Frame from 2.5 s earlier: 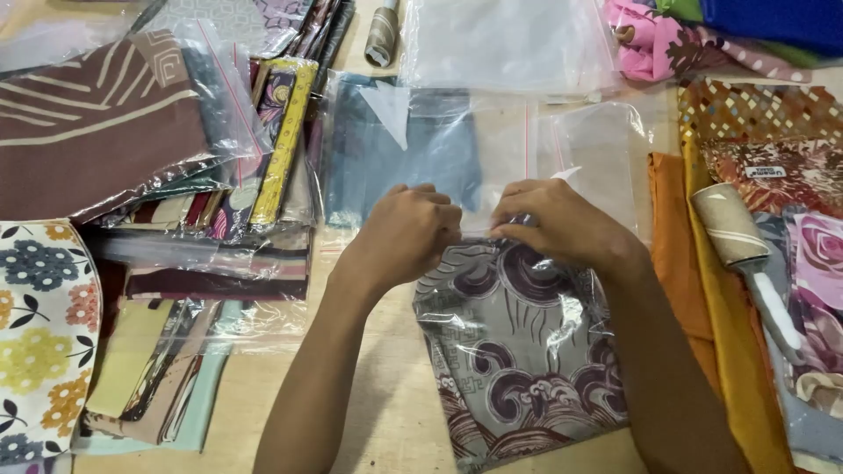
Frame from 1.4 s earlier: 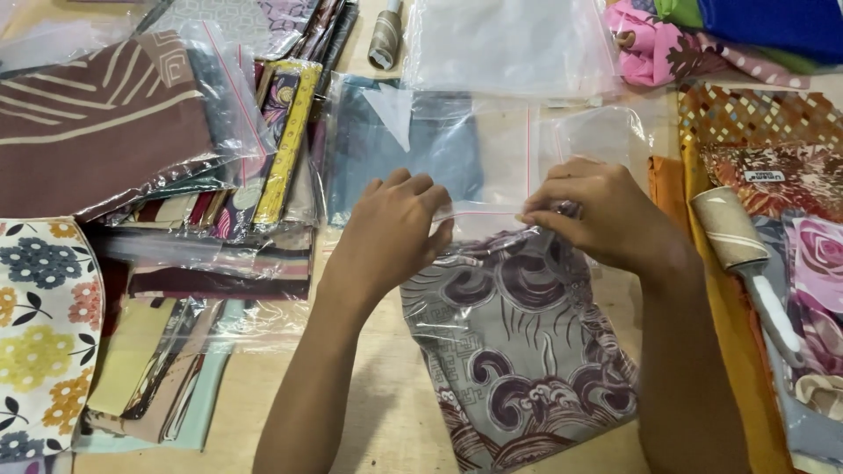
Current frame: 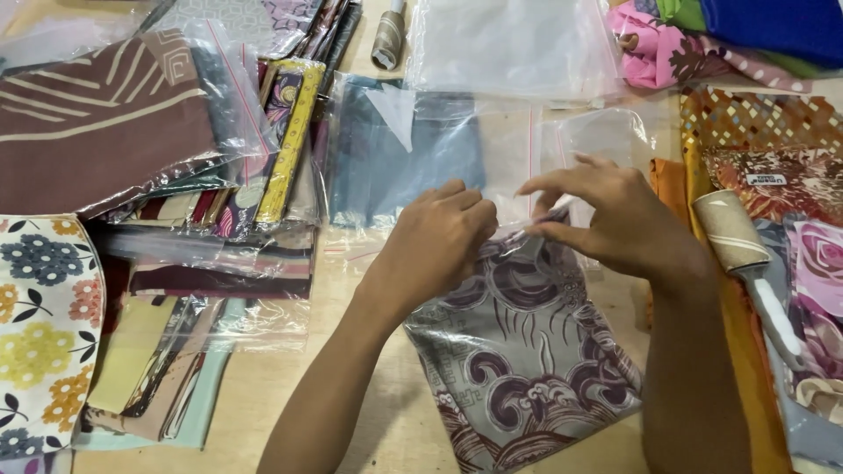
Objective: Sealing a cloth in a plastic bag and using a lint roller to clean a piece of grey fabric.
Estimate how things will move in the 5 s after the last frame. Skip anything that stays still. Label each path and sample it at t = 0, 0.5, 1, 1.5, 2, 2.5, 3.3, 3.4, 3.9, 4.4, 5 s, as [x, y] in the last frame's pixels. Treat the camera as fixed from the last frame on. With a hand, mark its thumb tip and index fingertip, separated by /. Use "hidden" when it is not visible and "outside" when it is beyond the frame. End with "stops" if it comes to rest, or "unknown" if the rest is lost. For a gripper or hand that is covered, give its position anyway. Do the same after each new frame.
left hand: [480, 232]/[477, 231] [498, 238]/[499, 196] [499, 226]/[495, 226] [503, 229]/[502, 226] [488, 233]/[490, 224] [478, 230]/[486, 232] [468, 232]/[475, 229] [467, 233]/[474, 228] [464, 231]/[466, 230] [445, 237]/[443, 233] [433, 230]/[420, 233]
right hand: [542, 235]/[522, 193] [536, 233]/[518, 201] [534, 237]/[523, 204] [530, 239]/[518, 203] [540, 239]/[539, 203] [535, 250]/[523, 200] [531, 232]/[521, 211] [533, 233]/[520, 210] [538, 227]/[530, 202] [550, 218]/[542, 198] [555, 215]/[558, 190]

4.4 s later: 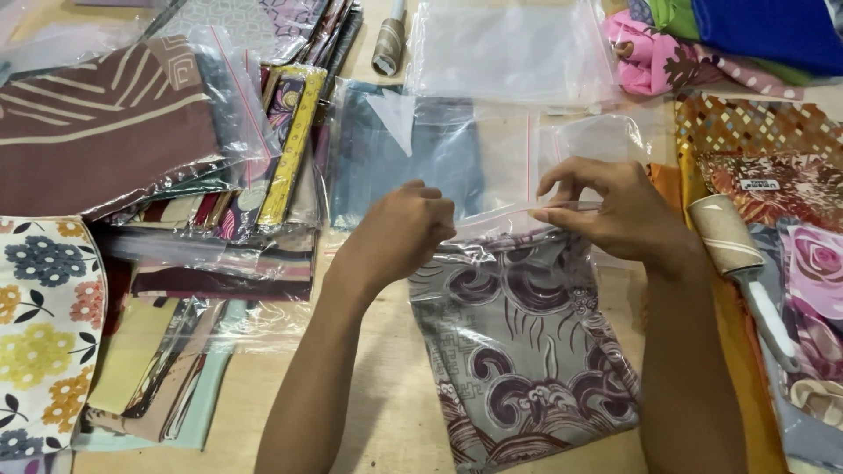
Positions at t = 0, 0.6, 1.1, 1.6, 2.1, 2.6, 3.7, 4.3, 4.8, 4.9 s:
grey and purple patterned cloth in a clear zip bag: [522, 334] [520, 329] [523, 327] [523, 323] [535, 278] [606, 8] [484, 270] [453, 259] [443, 256] [445, 258]
left hand: [444, 233]/[441, 230] [432, 226]/[419, 230] [417, 236]/[410, 223] [419, 222]/[406, 215] [411, 169]/[395, 179] [332, 50]/[320, 74] [426, 252]/[407, 262] [393, 252]/[367, 234] [423, 263]/[400, 223] [427, 268]/[404, 229]
right hand: [547, 215]/[539, 194] [552, 211]/[555, 187] [561, 207]/[564, 182] [577, 196]/[579, 181] [637, 144]/[636, 148] outside/[794, 135] [529, 254]/[536, 247] [535, 242]/[542, 218] [494, 251]/[495, 218] [495, 252]/[495, 221]

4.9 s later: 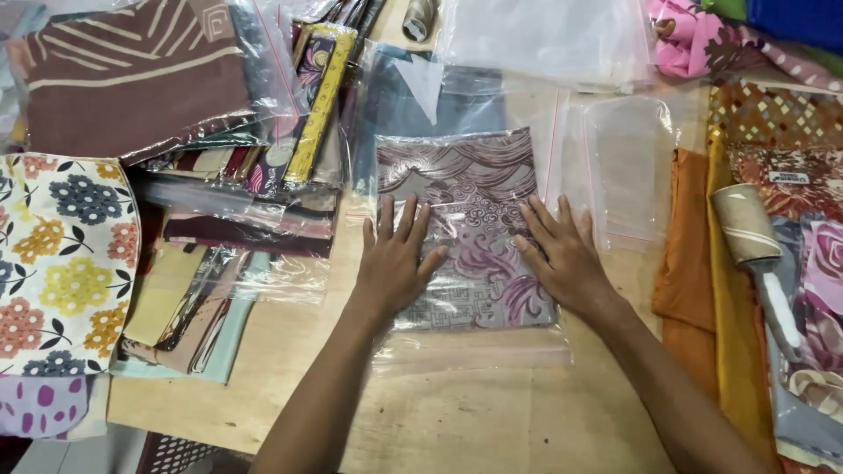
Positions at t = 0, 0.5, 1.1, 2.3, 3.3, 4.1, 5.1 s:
grey and purple patterned cloth in a clear zip bag: [465, 241] [469, 239] [469, 240] [124, 67] [149, 59] [158, 55] [151, 61]
left hand: [446, 249]/[426, 207] [450, 250]/[428, 209] [393, 214]/[375, 211] [141, 118]/[129, 139] [133, 127]/[119, 126] [171, 119]/[168, 132] [313, 135]/[294, 118]
right hand: [517, 241]/[520, 209] [520, 243]/[522, 211] [524, 235]/[554, 204] [298, 105]/[331, 102] [308, 88]/[326, 76] [317, 99]/[321, 92] [393, 154]/[402, 140]

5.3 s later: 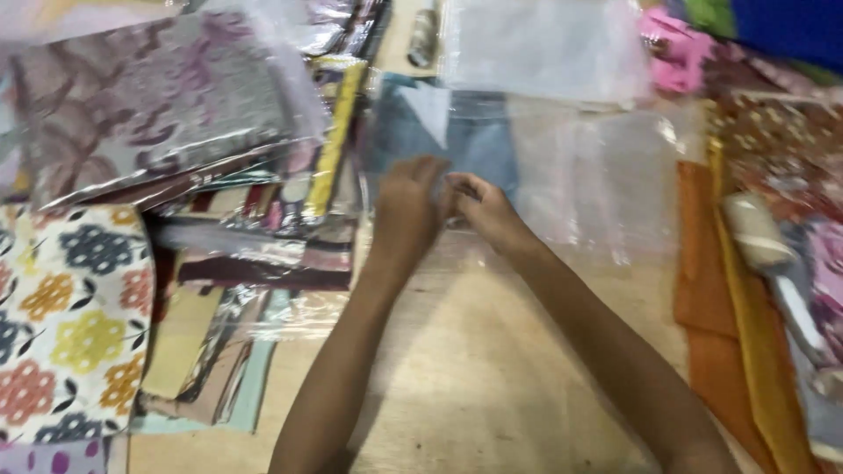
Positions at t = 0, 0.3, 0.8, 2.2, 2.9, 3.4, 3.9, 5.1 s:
grey fabric with pink roses: [819, 303] [819, 303] [819, 303] outside outside outside outside outside
lint roller with white handle: [772, 259] [772, 259] [785, 280] [763, 286] stops
left hand: [450, 185]/[447, 169] [604, 263]/[604, 253] [799, 352]/[820, 337] outside outside outside outside outside
right hand: [450, 201]/[447, 186] [585, 276]/[568, 233] outside outside outside outside outside outside

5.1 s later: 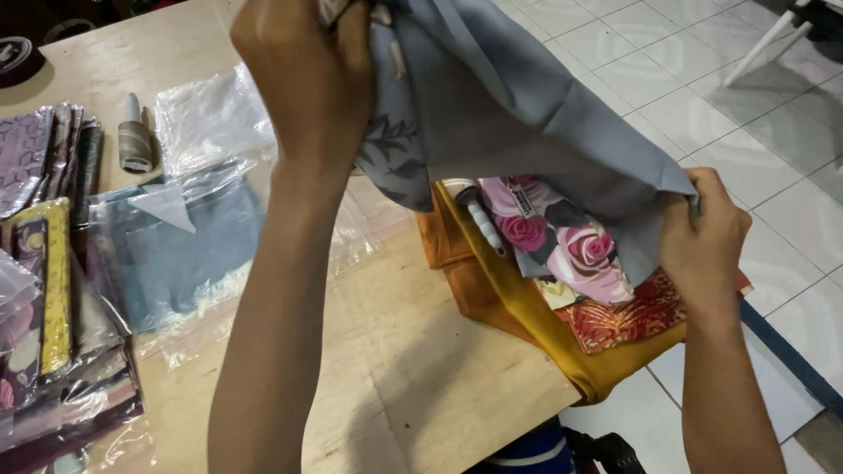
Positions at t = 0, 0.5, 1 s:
grey fabric with pink roses: [514, 132] [411, 114] [366, 148]
left hand: outside [167, 4]/[150, 35] [64, 133]/[47, 143]
right hand: [680, 201]/[671, 182] [597, 213]/[598, 204] [494, 250]/[514, 226]

